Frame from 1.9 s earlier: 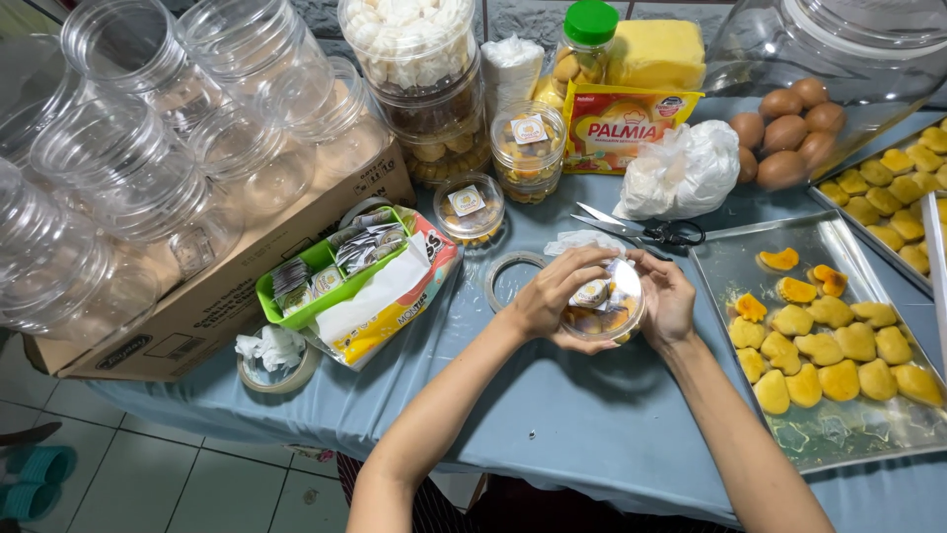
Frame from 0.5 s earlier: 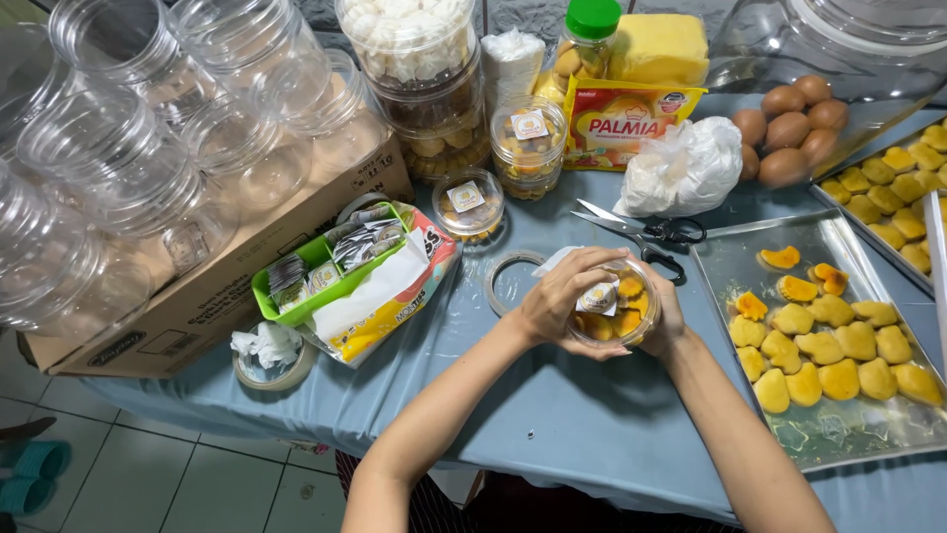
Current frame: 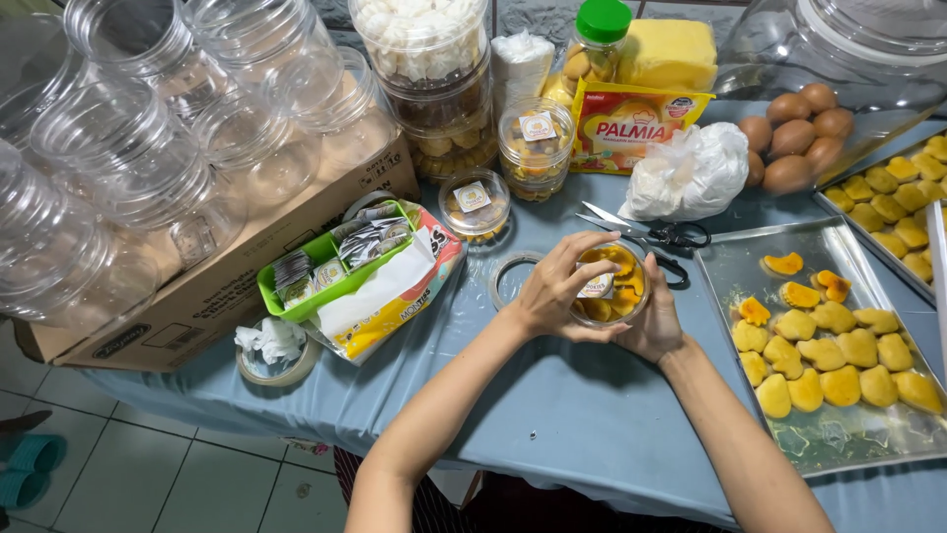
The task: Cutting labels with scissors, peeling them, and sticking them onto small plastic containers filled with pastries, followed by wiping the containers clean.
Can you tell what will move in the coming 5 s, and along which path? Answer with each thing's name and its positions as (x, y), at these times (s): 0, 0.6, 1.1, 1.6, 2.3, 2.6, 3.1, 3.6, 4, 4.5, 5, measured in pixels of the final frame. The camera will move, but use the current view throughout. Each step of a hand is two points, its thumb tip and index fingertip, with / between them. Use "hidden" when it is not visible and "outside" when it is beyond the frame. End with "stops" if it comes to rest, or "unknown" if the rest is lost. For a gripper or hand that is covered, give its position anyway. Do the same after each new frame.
small clear pastry container: (607, 287) (587, 261) (606, 295) (614, 309) (608, 295) (612, 306) (605, 307) (607, 299) (608, 305) (608, 307) (615, 299)
clear round lid with label: (608, 281) (585, 252) (606, 289) (616, 303) (611, 288) (613, 299) (607, 299) (610, 289) (611, 295) (611, 296) (618, 288)
crumpled white tissue: (589, 277) (627, 293) (632, 252) (603, 252) (638, 269) (634, 268) (627, 267) (620, 245) (611, 239) (602, 246) (599, 239)
left hand: (631, 326)/(624, 266) (613, 281)/(599, 243) (622, 329)/(621, 269) (635, 348)/(644, 283) (626, 336)/(630, 264) (631, 351)/(635, 266) (627, 329)/(629, 258) (621, 310)/(612, 233) (611, 268)/(617, 229) (597, 251)/(595, 237) (628, 283)/(610, 249)
right hand: (654, 258)/(589, 261) (626, 257)/(621, 253) (662, 251)/(627, 241) (657, 249)/(612, 257) (635, 269)/(629, 260) (632, 281)/(610, 247) (640, 270)/(634, 253) (640, 266)/(637, 247) (641, 269)/(631, 242) (637, 271)/(624, 240) (646, 269)/(628, 236)

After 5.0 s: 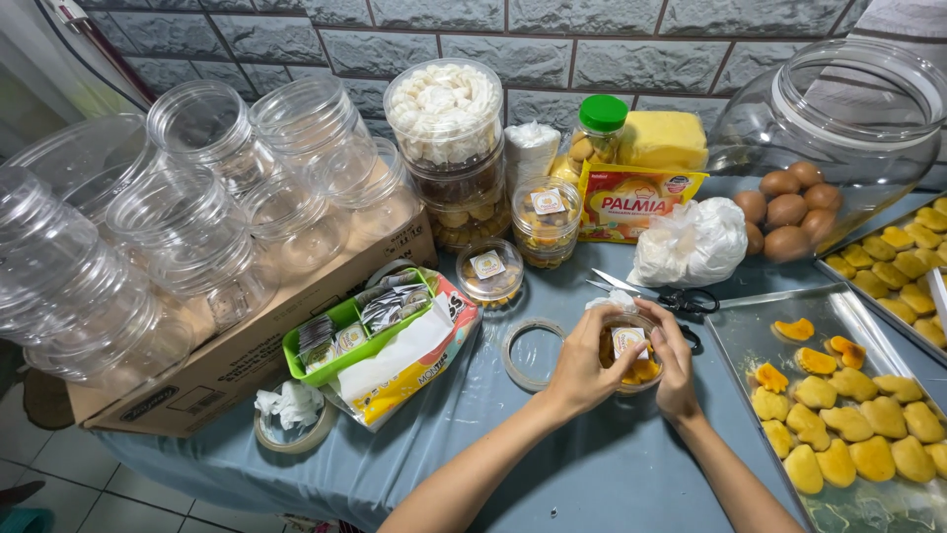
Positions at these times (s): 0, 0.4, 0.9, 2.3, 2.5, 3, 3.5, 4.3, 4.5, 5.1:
crumpled white tissue: (611, 302) (600, 307) hidden (608, 315) (618, 312) (624, 308) (622, 315) (624, 323) (623, 325) (604, 310)
left hand: (642, 344)/(622, 311) (624, 331)/(638, 312) (617, 324)/(614, 322) (615, 319)/(609, 316) (611, 319)/(600, 318) (612, 322)/(606, 308) (598, 331)/(616, 291) (600, 330)/(617, 318) (600, 330)/(617, 319) (608, 322)/(604, 315)
right hand: (658, 331)/(639, 299) (665, 330)/(635, 294) (661, 327)/(631, 300) (674, 324)/(652, 311) (677, 322)/(660, 313) (673, 324)/(650, 312) (672, 322)/(649, 313) (656, 331)/(647, 330) (648, 330)/(646, 331) (681, 321)/(661, 302)

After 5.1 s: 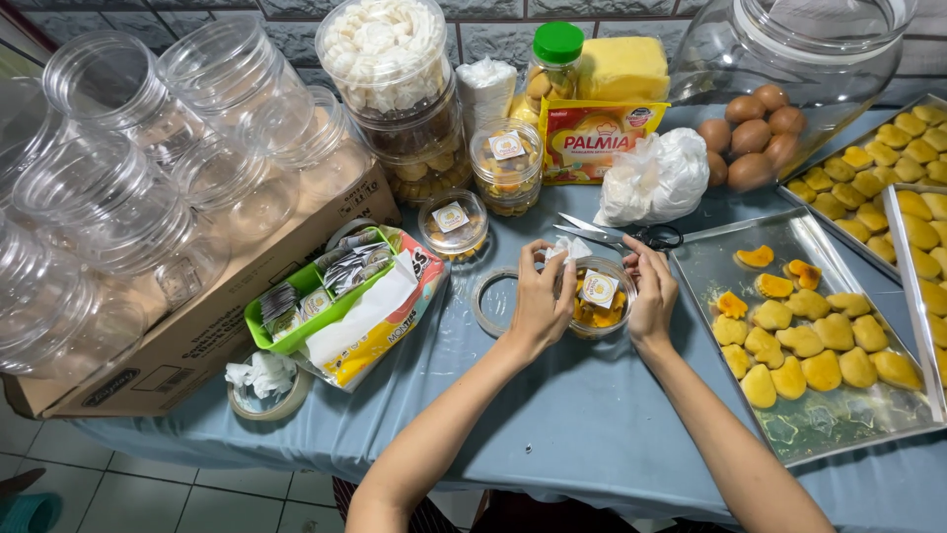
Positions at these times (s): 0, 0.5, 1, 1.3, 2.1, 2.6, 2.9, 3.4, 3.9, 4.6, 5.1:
small clear pastry container: (596, 302) (599, 303) (596, 302) (596, 305) (601, 278) (585, 282) (587, 284) (613, 265) (612, 262) (584, 293) (605, 269)
clear round lid with label: (598, 293) (602, 294) (599, 293) (599, 296) (606, 274) (595, 281) (596, 282) (626, 263) (625, 262) (592, 291) (612, 267)
crumpled white tissue: (567, 252) (582, 266) (560, 261) (582, 249) (559, 242) (559, 238) (573, 242) (580, 254) (564, 259) (573, 255) (580, 246)
left hand: (571, 264)/(568, 257) (588, 273)/(582, 276) (577, 269)/(555, 277) (574, 264)/(578, 262) (568, 262)/(564, 269) (536, 244)/(573, 257) (543, 256)/(571, 250) (556, 265)/(575, 273) (574, 260)/(562, 234) (558, 251)/(578, 244) (563, 263)/(580, 244)
right hand: (643, 256)/(624, 239) (643, 258)/(614, 250) (643, 257)/(615, 254) (622, 269)/(600, 249) (575, 303)/(624, 242) (562, 314)/(604, 249) (564, 316)/(607, 246) (585, 278)/(649, 233) (580, 278)/(648, 235) (557, 327)/(597, 257) (575, 289)/(640, 235)

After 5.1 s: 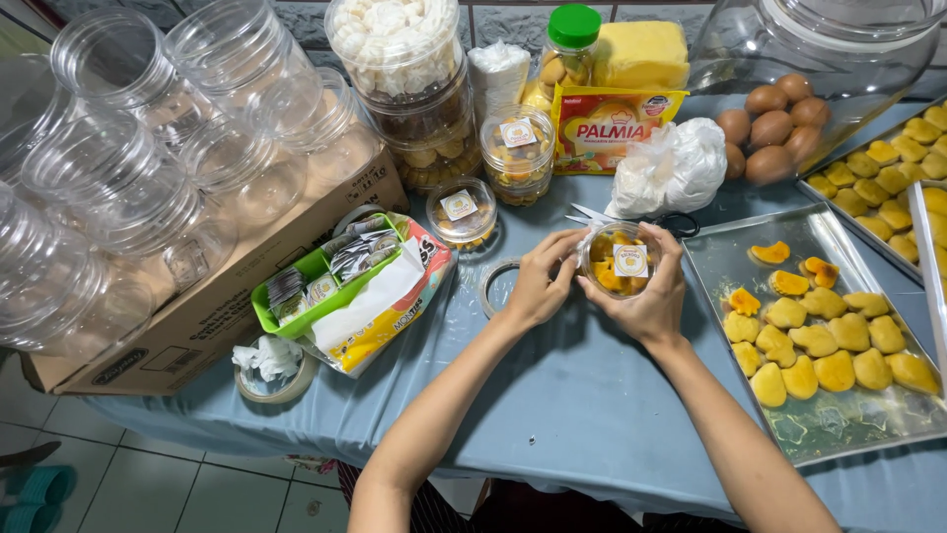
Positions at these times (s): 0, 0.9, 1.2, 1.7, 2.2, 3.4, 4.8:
small clear pastry container: (616, 261) (593, 281) (614, 259) (594, 275) (603, 268) (601, 270) (590, 255)
clear round lid with label: (623, 259) (602, 281) (626, 260) (602, 274) (613, 270) (602, 258) (593, 245)
crumpled white tissue: (590, 237) (572, 252) (566, 257) (563, 250) (560, 242) hidden hidden
left hand: (573, 254)/(591, 234) (549, 232)/(595, 251) (547, 231)/(583, 235) (540, 242)/(586, 232) (518, 233)/(540, 210) (599, 323)/(591, 226) (612, 289)/(573, 218)
right hand: (585, 280)/(654, 227) (562, 311)/(620, 255) (585, 279)/(653, 234) (565, 303)/(622, 247) (571, 296)/(635, 242) (581, 313)/(620, 238) (617, 262)/(626, 230)

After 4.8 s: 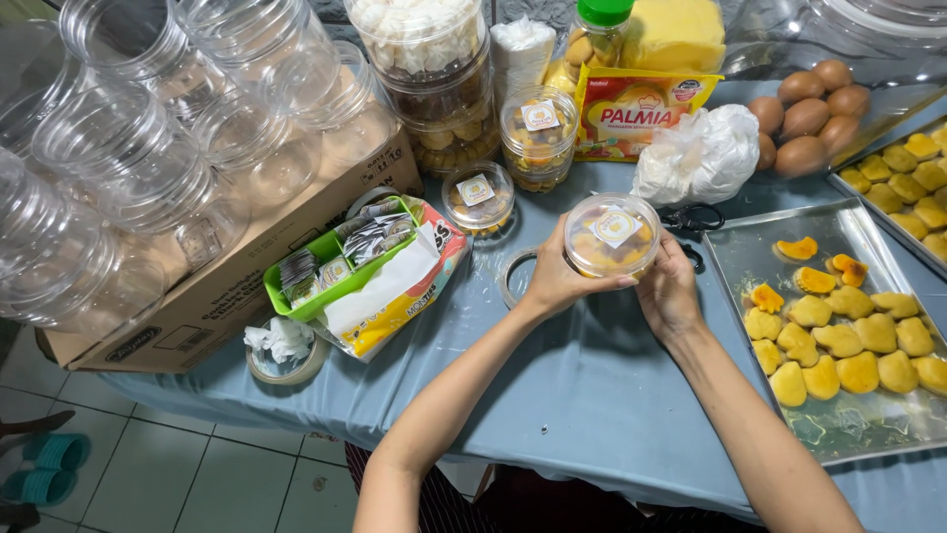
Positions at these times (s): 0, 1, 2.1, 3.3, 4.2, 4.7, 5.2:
small clear pastry container: (610, 244) (622, 257) (620, 270) (611, 279) (606, 280) (605, 279) (609, 295)
clear round lid with label: (613, 234) (627, 250) (624, 265) (613, 274) (607, 275) (605, 274) (609, 290)
left hand: (631, 280)/(593, 205) (629, 302)/(600, 229) (603, 312)/(607, 228) (590, 327)/(605, 218) (584, 332)/(607, 220) (582, 326)/(602, 219) (579, 340)/(612, 242)
right hand: (635, 252)/(646, 219) (595, 295)/(641, 220) (600, 303)/(633, 229) (599, 322)/(634, 214) (604, 325)/(640, 204) (597, 321)/(632, 215) (609, 341)/(623, 222)

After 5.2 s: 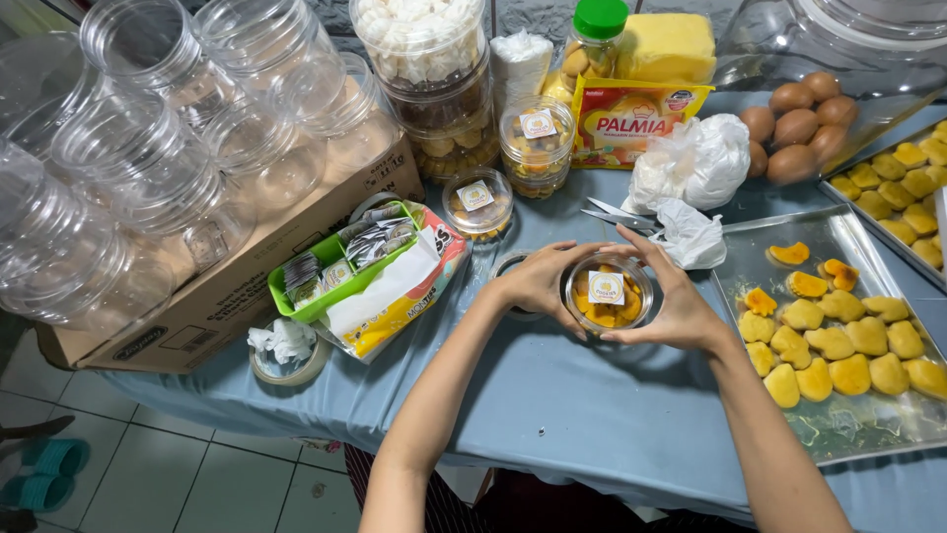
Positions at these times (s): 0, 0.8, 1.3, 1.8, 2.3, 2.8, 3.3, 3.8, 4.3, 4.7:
small clear pastry container: (608, 298) (607, 303) (610, 293) (606, 276) stops
clear round lid with label: (608, 292) (606, 299) (611, 288) (670, 264) (682, 353) (673, 335) stops
small lidded pastry container with label: (478, 204) (478, 204) (478, 204) (478, 204) (480, 200) (479, 182) (524, 234) (548, 305) (550, 325) (548, 334)
roll of clear tape: (518, 281) (518, 281) (518, 281) (518, 281) (518, 281) (518, 281) (531, 292) (502, 252) stops
left hand: (579, 341)/(611, 245) (579, 345)/(618, 234) (591, 338)/(612, 216) (604, 328)/(608, 219) (519, 205)/(452, 176) (517, 198)/(436, 159) (524, 283)/(507, 178) (528, 356)/(548, 229) (533, 375)/(541, 253) (537, 369)/(543, 259)
right hand: (608, 342)/(621, 225) (613, 353)/(614, 230) (604, 340)/(625, 225) (652, 310)/(689, 211) (666, 391)/(708, 327) (647, 368)/(683, 325) (538, 362)/(545, 327) (590, 360)/(574, 354) (536, 375)/(544, 280) (560, 377)/(532, 296)

